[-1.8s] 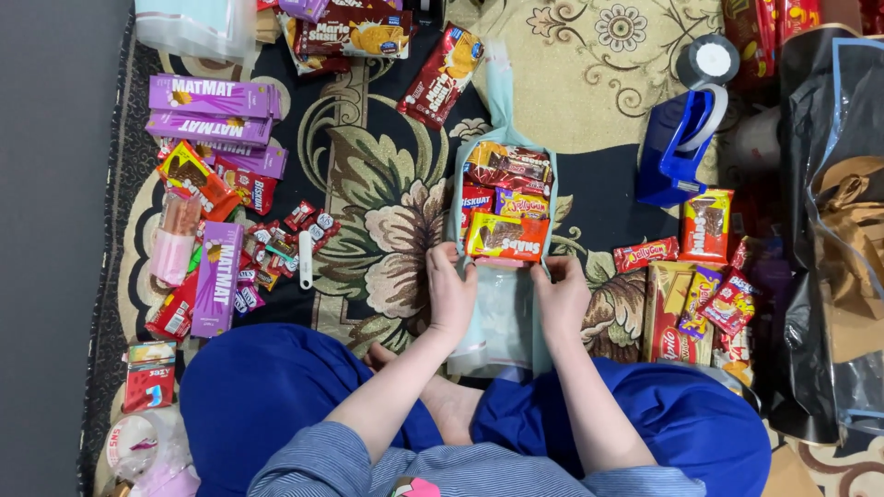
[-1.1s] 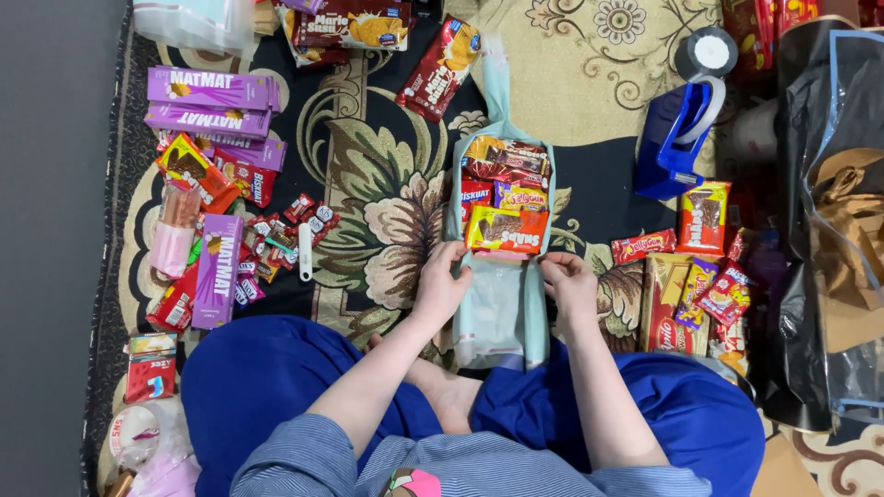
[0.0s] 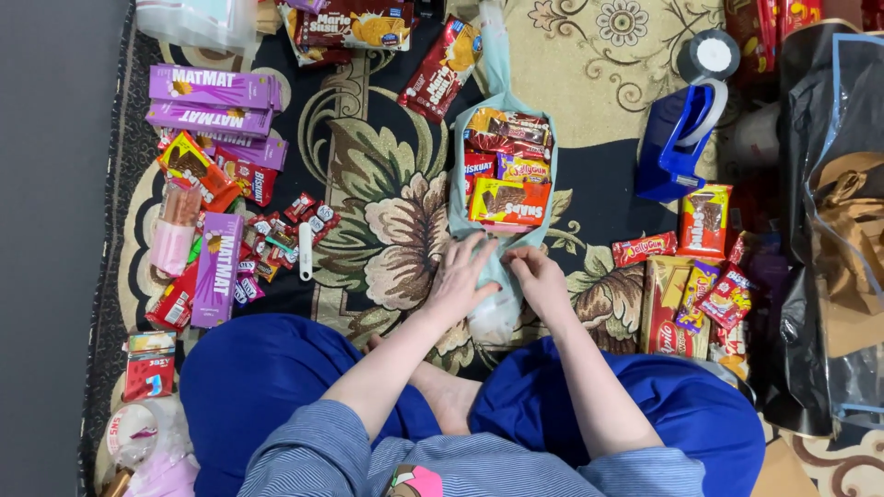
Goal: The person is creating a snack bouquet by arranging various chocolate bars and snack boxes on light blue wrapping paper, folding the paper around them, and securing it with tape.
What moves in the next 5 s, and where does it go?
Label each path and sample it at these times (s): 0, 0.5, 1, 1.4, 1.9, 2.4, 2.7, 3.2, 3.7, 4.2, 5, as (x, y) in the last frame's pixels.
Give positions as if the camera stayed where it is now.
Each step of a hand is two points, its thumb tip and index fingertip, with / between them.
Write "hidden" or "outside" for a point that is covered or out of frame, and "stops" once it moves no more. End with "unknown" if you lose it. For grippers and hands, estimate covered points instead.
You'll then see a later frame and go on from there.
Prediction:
left hand: (499, 284)/(496, 241) (487, 279)/(494, 245) (494, 321)/(502, 255) (496, 329)/(516, 267) (495, 329)/(503, 255) (470, 283)/(466, 277) (469, 276)/(482, 270) (492, 272)/(485, 253) (501, 300)/(491, 255) (504, 306)/(498, 257) (504, 305)/(499, 258)
right hand: (512, 263)/(506, 261) (504, 284)/(504, 260) (515, 333)/(509, 305) (536, 305)/(520, 268) (525, 313)/(502, 286) (506, 311)/(486, 282) (470, 317)/(496, 293) (508, 304)/(510, 305) (527, 300)/(533, 303) (521, 296)/(523, 294) (522, 280)/(527, 277)

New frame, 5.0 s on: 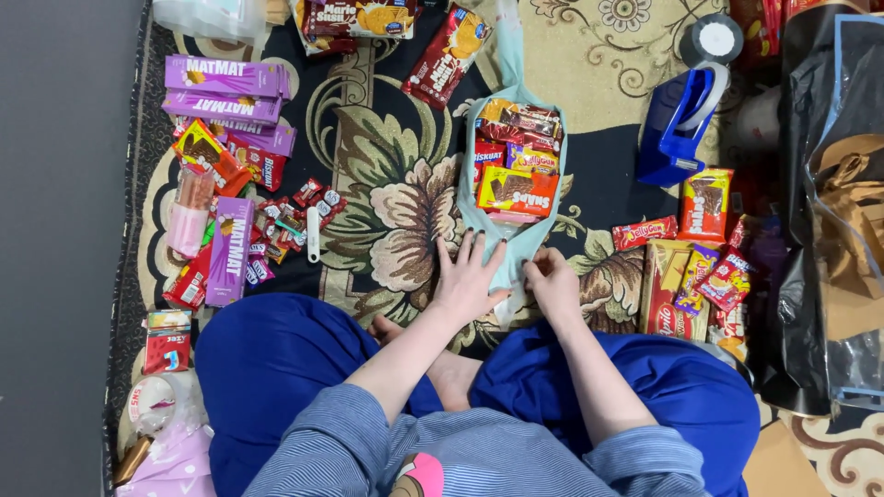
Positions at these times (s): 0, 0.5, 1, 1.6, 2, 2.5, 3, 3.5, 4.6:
snack bouquet in light blue paper: (514, 168) (520, 169) (515, 166) (512, 170) (501, 186) (502, 187) (507, 175) (517, 186) (523, 206)
left hand: (506, 292)/(502, 244) (504, 296)/(499, 256) (515, 274)/(506, 269) (489, 274)/(484, 279) (445, 277)/(446, 273) (425, 240)/(428, 236) (473, 286)/(457, 269) (442, 256)/(441, 241) (441, 236)/(432, 232)
right hand: (525, 267)/(530, 265) (527, 256)/(527, 255) (513, 251)/(526, 253) (506, 274)/(506, 257) (479, 273)/(465, 263) (467, 267)/(465, 262) (475, 238)/(468, 238) (462, 252)/(448, 207) (445, 221)/(451, 199)

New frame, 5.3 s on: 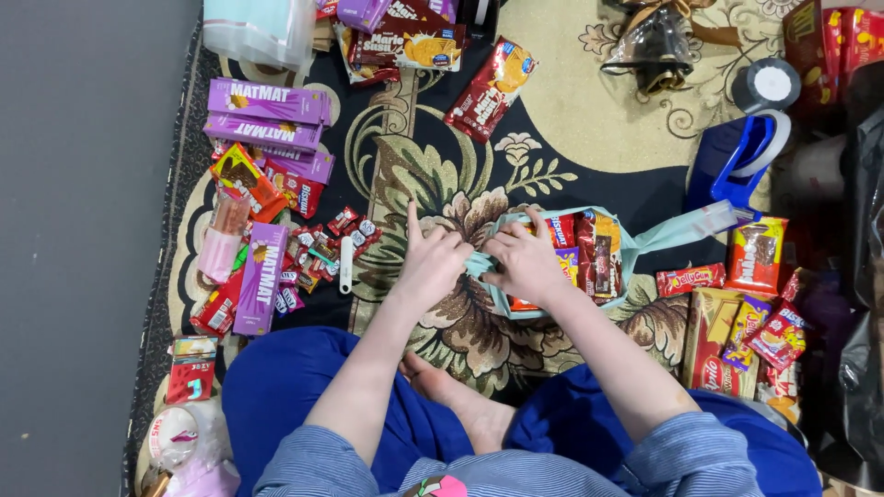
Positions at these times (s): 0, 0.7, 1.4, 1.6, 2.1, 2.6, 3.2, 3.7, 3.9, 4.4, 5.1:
snack bouquet in light blue paper: (561, 260) (560, 259) (558, 258) (558, 261) (556, 262) (559, 264) (558, 262) (550, 264) (543, 261) stops
left hand: (460, 262)/(465, 251) (470, 260)/(467, 257) (465, 257)/(491, 237) (454, 241)/(462, 238) (477, 255)/(484, 243) (483, 261)/(480, 265) (475, 258)/(482, 257) (475, 260)/(483, 263) (463, 256)/(473, 258) (465, 253)/(466, 253) (461, 255)/(467, 247)
right hand: (484, 276)/(492, 254) (482, 272)/(495, 251) (483, 267)/(496, 249) (478, 268)/(493, 253) (479, 263)/(493, 256) (484, 271)/(478, 251) (492, 284)/(490, 229) (553, 238)/(554, 212) (632, 240)/(654, 198) (740, 217)/(734, 211) (747, 246)/(746, 245)

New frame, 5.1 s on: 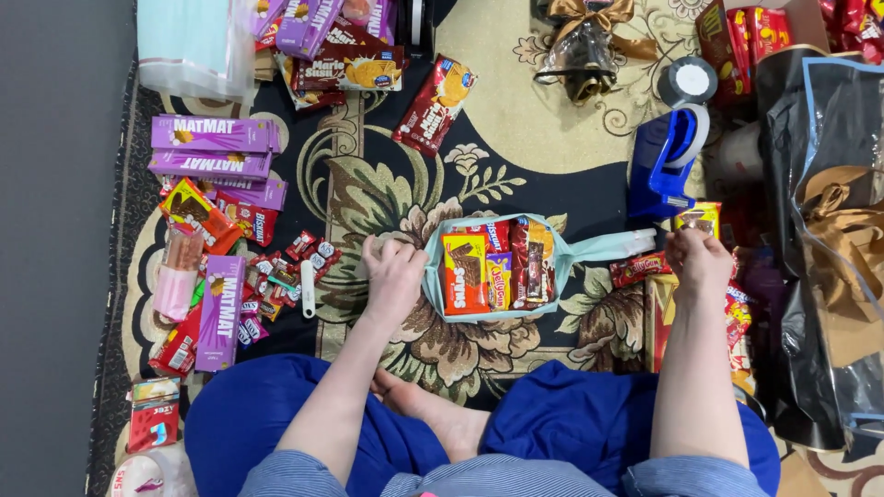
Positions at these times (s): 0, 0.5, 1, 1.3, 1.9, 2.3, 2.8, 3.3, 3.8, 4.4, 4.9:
left hand: (419, 269)/(422, 260) (421, 272)/(420, 261) (421, 271)/(419, 258) (418, 266)/(419, 255) (419, 270)/(419, 263) (421, 273)/(420, 266) (415, 277)/(416, 263) (416, 294)/(421, 273) stops
right hand: (686, 233)/(684, 232) (658, 231)/(657, 233) (496, 264)/(496, 266) (438, 279)/(434, 283) (432, 286)/(430, 281) (433, 289)/(435, 289) (426, 288)/(435, 279) (426, 284)/(430, 282) (430, 295)/(425, 274) (446, 287)/(446, 279) (419, 297)/(417, 295)

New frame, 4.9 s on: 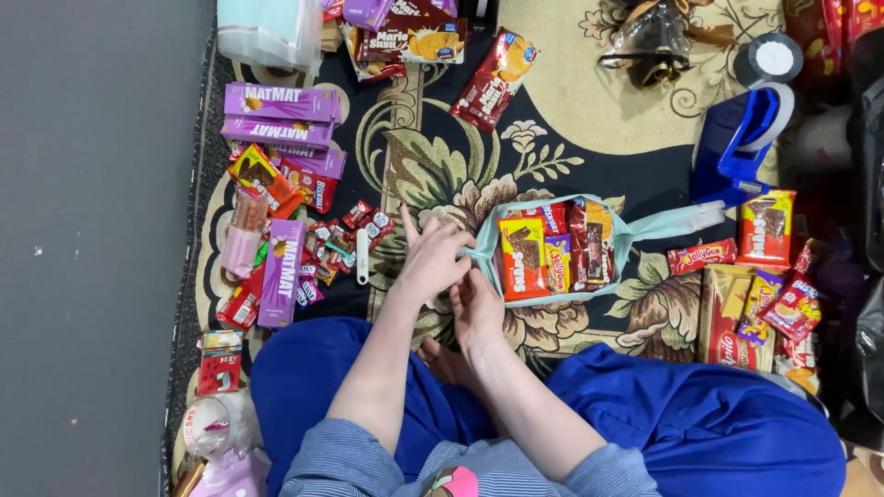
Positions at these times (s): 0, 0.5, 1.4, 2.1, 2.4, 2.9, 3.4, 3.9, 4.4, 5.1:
snack bouquet in light blue paper: (555, 250) (555, 249) (550, 245) (545, 253) (539, 253) (541, 253) (525, 253) (518, 235) (562, 237) (557, 243)
clear cellophane sheet with blue border: hidden hidden outside outside outside outside outside outside (849, 338) (569, 292)
left hand: (466, 259)/(470, 248) (465, 256)/(467, 247) (464, 261)/(462, 251) (474, 259)/(474, 261) (474, 255)/(475, 260) (477, 255)/(476, 258) (456, 265)/(454, 264) (481, 292)/(475, 295) (563, 341)/(553, 337) (479, 297)/(482, 288)
right hand: (470, 268)/(468, 266) (467, 263)/(467, 268) (521, 276)/(512, 283) (624, 239)/(625, 240) (617, 241)/(616, 243) (616, 242)/(616, 244) (697, 275)/(711, 241) outside (671, 428)/(672, 378) (607, 354)/(625, 322)

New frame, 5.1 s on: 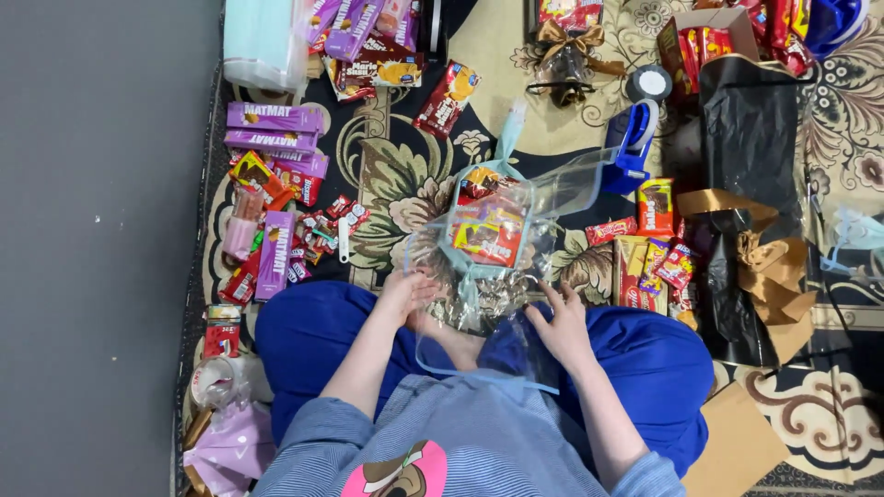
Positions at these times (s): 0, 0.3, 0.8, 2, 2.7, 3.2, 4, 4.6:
clear cellophane sheet with blue border: (500, 269) (494, 275) (504, 259) (494, 242) (484, 234) (483, 223) (483, 225) (477, 232)
left hand: (423, 276)/(427, 271) (426, 277)/(428, 276) (474, 242)/(486, 216) (466, 191)/(465, 164) (467, 182)/(462, 155) (446, 209)/(438, 181) (443, 212)/(445, 187) (438, 198)/(441, 188)
right hand: (526, 309)/(539, 283) (546, 317)/(546, 291) (555, 317)/(553, 286) (516, 205)/(531, 178) (494, 181)/(501, 159) (520, 210)/(526, 194) (524, 213)/(518, 201) (511, 216)/(512, 211)

